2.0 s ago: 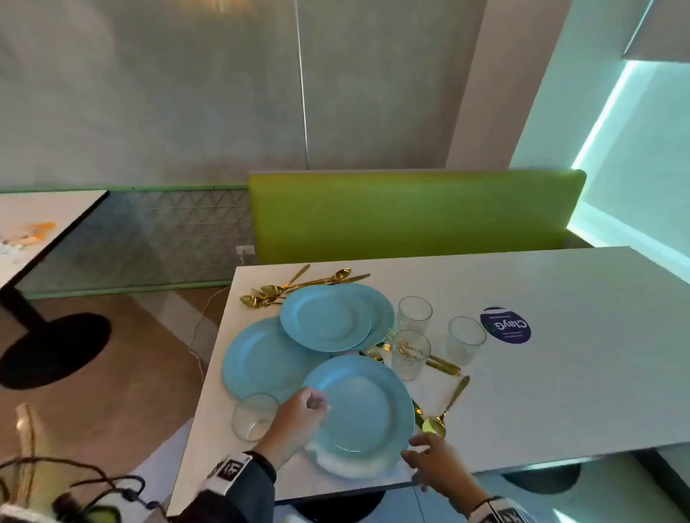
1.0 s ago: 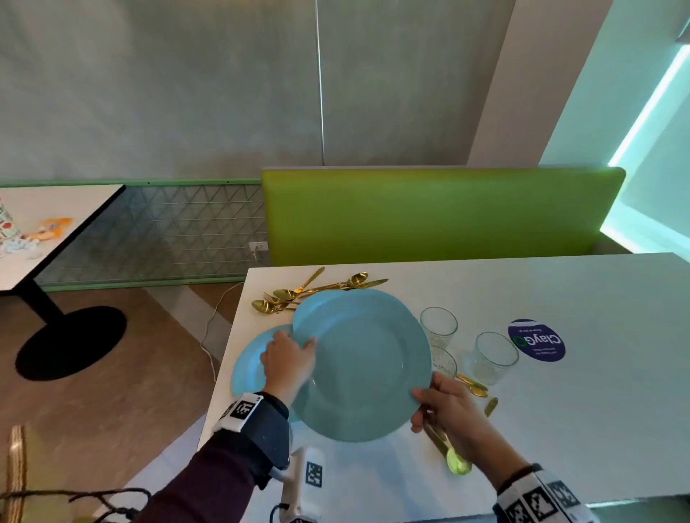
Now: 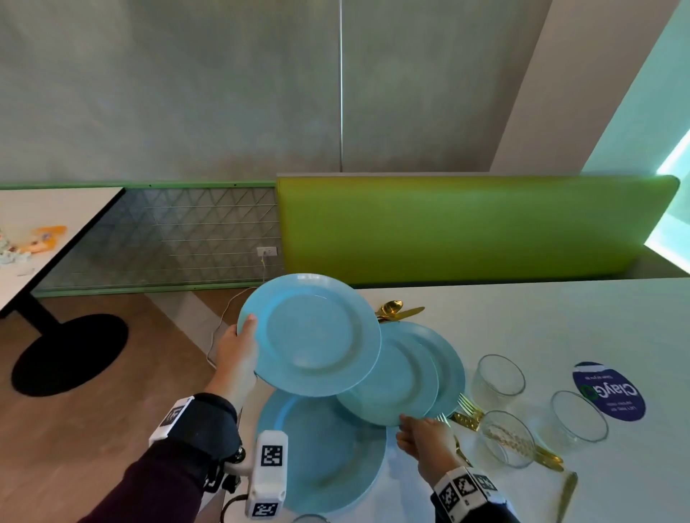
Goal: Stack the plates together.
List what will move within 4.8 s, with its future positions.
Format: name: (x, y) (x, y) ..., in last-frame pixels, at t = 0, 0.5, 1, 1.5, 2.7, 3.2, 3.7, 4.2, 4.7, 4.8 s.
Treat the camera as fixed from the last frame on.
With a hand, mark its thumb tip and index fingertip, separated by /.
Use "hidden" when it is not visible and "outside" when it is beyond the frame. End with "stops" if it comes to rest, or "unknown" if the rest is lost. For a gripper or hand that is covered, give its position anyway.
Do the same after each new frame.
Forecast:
blue plate: (309, 334) (327, 343) (325, 335) (316, 329) (320, 330) (331, 340) (314, 353) (302, 391) (304, 416) (305, 419)
blue plate: (390, 377) (389, 376) (333, 355) hidden hidden hidden hidden hidden hidden hidden
blue plate: (437, 367) (437, 367) (437, 367) (406, 373) (404, 345) (364, 340) hidden hidden hidden hidden
blue plate: (321, 448) (321, 448) (321, 448) (321, 448) (321, 448) (321, 448) (321, 448) (322, 453) (308, 433) (307, 435)
left hand: (253, 314)/(258, 319) (267, 311)/(279, 323) (271, 308)/(271, 305) (263, 307)/(266, 306) (265, 308)/(272, 309) (265, 305)/(273, 307) (255, 327)/(261, 326) (234, 364)/(245, 365) (239, 386)/(249, 385) (239, 387)/(249, 387)
right hand: (401, 424)/(407, 424) (421, 396)/(419, 399) (399, 350)/(395, 364) (442, 358)/(457, 355) (450, 318)/(440, 334) (414, 318)/(400, 323) (393, 332)/(374, 358) (377, 390)/(363, 409) (373, 392)/(354, 400) (373, 395)/(354, 402)

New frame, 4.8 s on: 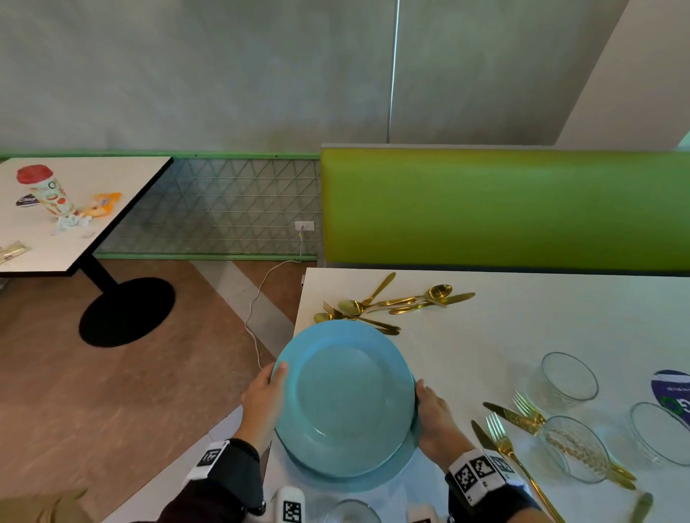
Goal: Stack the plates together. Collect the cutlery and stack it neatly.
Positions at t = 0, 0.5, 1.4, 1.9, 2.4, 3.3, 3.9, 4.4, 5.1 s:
blue plate: (344, 398) (348, 420) (356, 412) stops
bunch of gold cutlery: (358, 320) (358, 320) (358, 320) (349, 318) (356, 327) (340, 315) (348, 312) (348, 301) (326, 310)
gold spoon: (420, 298) (420, 298) (420, 298) (420, 298) (420, 298) (421, 296) (414, 266) (370, 298) hidden
left hand: (283, 363)/(293, 363) (292, 398)/(299, 387) (327, 319)/(325, 322) (340, 316)/(342, 318) (348, 323)/(349, 329) (340, 309)/(351, 315) (349, 308)/(361, 313) (351, 292)/(360, 296) (326, 306)/(336, 303)
right hand: (418, 384)/(397, 388) (410, 375)/(393, 386) (389, 337)/(398, 328) (377, 327)/(377, 328) (372, 339)/(377, 340) (393, 302)/(390, 300) (413, 263)/(411, 261) (386, 301)/(385, 302) (387, 308)/(384, 308)

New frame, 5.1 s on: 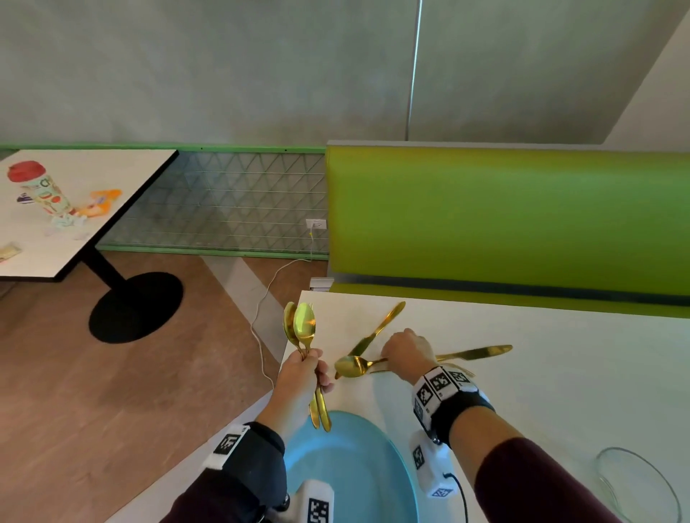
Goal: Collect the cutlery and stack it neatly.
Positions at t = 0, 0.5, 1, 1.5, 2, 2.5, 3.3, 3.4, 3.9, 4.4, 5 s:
bunch of gold cutlery: (309, 364) (321, 358) (329, 370) (340, 373) (340, 359) (329, 369) (327, 368) (329, 367) (329, 368) (309, 374) (343, 387)
gold spoon: (375, 363) (364, 339) hidden hidden hidden hidden hidden hidden hidden hidden hidden
gold fork: (393, 361) (393, 361) (393, 361) (424, 381) (357, 373) hidden hidden hidden hidden hidden hidden
gold knife: (464, 355) (464, 355) (464, 355) (464, 355) (464, 355) (448, 352) (442, 356) (444, 359) (324, 362) hidden hidden
gold knife: (376, 331) (376, 331) (376, 331) (376, 331) (376, 331) (376, 331) (376, 331) (376, 331) (376, 331) (391, 358) (405, 370)
left hand: (312, 354)/(324, 354) (329, 347)/(337, 350) (332, 352)/(343, 362) (344, 357)/(354, 365) (350, 349)/(363, 359) (328, 352)/(342, 360) (335, 354)/(344, 360) (337, 355)/(345, 360) (334, 352)/(347, 364) (316, 360)/(322, 368) (349, 368)/(362, 383)
right hand: (391, 352)/(388, 349) (360, 343)/(362, 344) (387, 351)/(392, 381) (417, 385)/(410, 394) (360, 366)/(353, 365) (417, 353)/(445, 352) (437, 371)/(445, 383) (436, 368)/(441, 379) (336, 367)/(344, 362) (400, 348)/(396, 349) (404, 366)/(410, 372)

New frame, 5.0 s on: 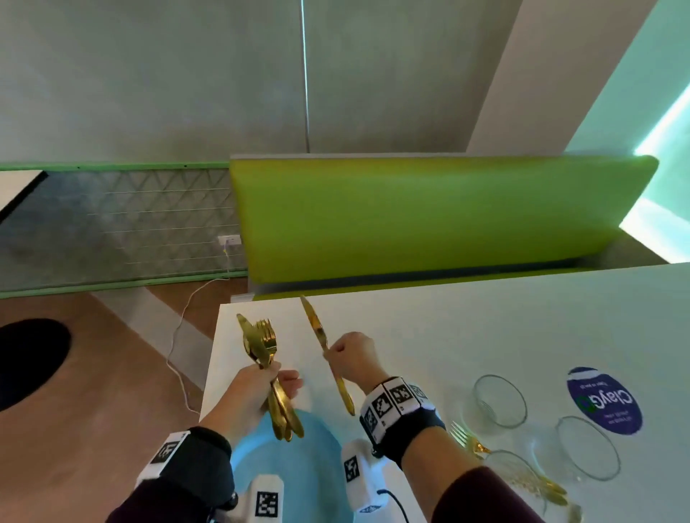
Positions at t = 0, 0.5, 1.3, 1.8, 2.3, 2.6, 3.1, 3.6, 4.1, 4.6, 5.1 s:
bunch of gold cutlery: (271, 377) (351, 390) (476, 494) outside outside outside outside outside outside outside outside
gold knife: (328, 355) (361, 386) hidden hidden hidden hidden hidden hidden hidden hidden hidden
gold fork: hidden hidden outside outside outside (468, 514) outside outside outside hidden hidden
left hand: (276, 363)/(289, 373) (353, 367)/(376, 384) (477, 452)/(502, 499) (455, 516)/outside outside outside outside outside outside outside outside
right hand: (326, 352)/(333, 357) (358, 365)/(363, 380) outside outside outside outside outside outside outside outside outside

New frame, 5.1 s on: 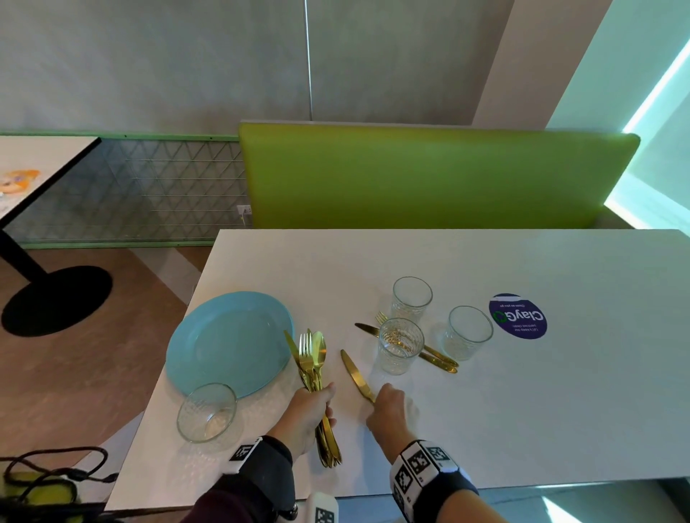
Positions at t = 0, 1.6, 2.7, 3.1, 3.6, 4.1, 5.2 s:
bunch of gold cutlery: (316, 396) (330, 365) (335, 276) (305, 261) (289, 268) (281, 269) (284, 279)
gold knife: (367, 390) (355, 351) hidden hidden hidden hidden hidden
gold knife and fork pair: (409, 345) (407, 339) (363, 253) (300, 247) hidden hidden hidden
left hand: (333, 386)/(331, 397) (338, 341)/(343, 360) (336, 247)/(342, 262) (305, 236)/(313, 245) (287, 244)/(298, 251) (286, 244)/(285, 262) (250, 261)/(244, 270)
right hand: (379, 410)/(382, 398) (407, 386)/(422, 374) (360, 262)/(360, 262) (306, 244)/(298, 244) (277, 264)/(292, 242) (279, 267)/(284, 264) (271, 287)/(299, 267)

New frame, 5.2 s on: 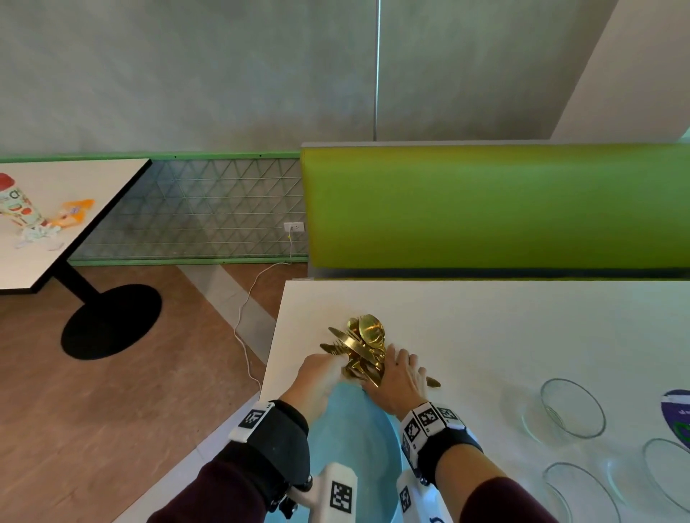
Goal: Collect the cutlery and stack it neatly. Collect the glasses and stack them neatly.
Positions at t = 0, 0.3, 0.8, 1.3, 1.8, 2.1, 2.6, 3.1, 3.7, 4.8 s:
clear glass: hidden hidden hidden outside outside (422, 488) (417, 321) (418, 298) stops
clear glass: (577, 496) (577, 496) (577, 496) (577, 496) (577, 496) (567, 504) (479, 351) (466, 302) stops
clear glass: (566, 411) (566, 411) (566, 411) (566, 411) (566, 411) (566, 411) (566, 411) (566, 411) (566, 411) (455, 354)
clear glass: (663, 477) (663, 477) (663, 477) (663, 477) (663, 477) (663, 477) (663, 477) (663, 477) (663, 477) (539, 377)
left hand: (343, 354)/(331, 359) (345, 360)/(335, 363) (321, 404)/(329, 412) outside outside (463, 522)/(398, 456) (443, 345)/(403, 309) (435, 317)/(402, 290) (450, 359)/(427, 327) (472, 380)/(435, 342)
right hand: (361, 375)/(391, 342) (373, 371)/(389, 349) outside/(357, 487) outside outside outside/(570, 485) (444, 376)/(479, 350) (447, 323)/(474, 309) (489, 408)/(489, 382) (506, 401)/(536, 379)

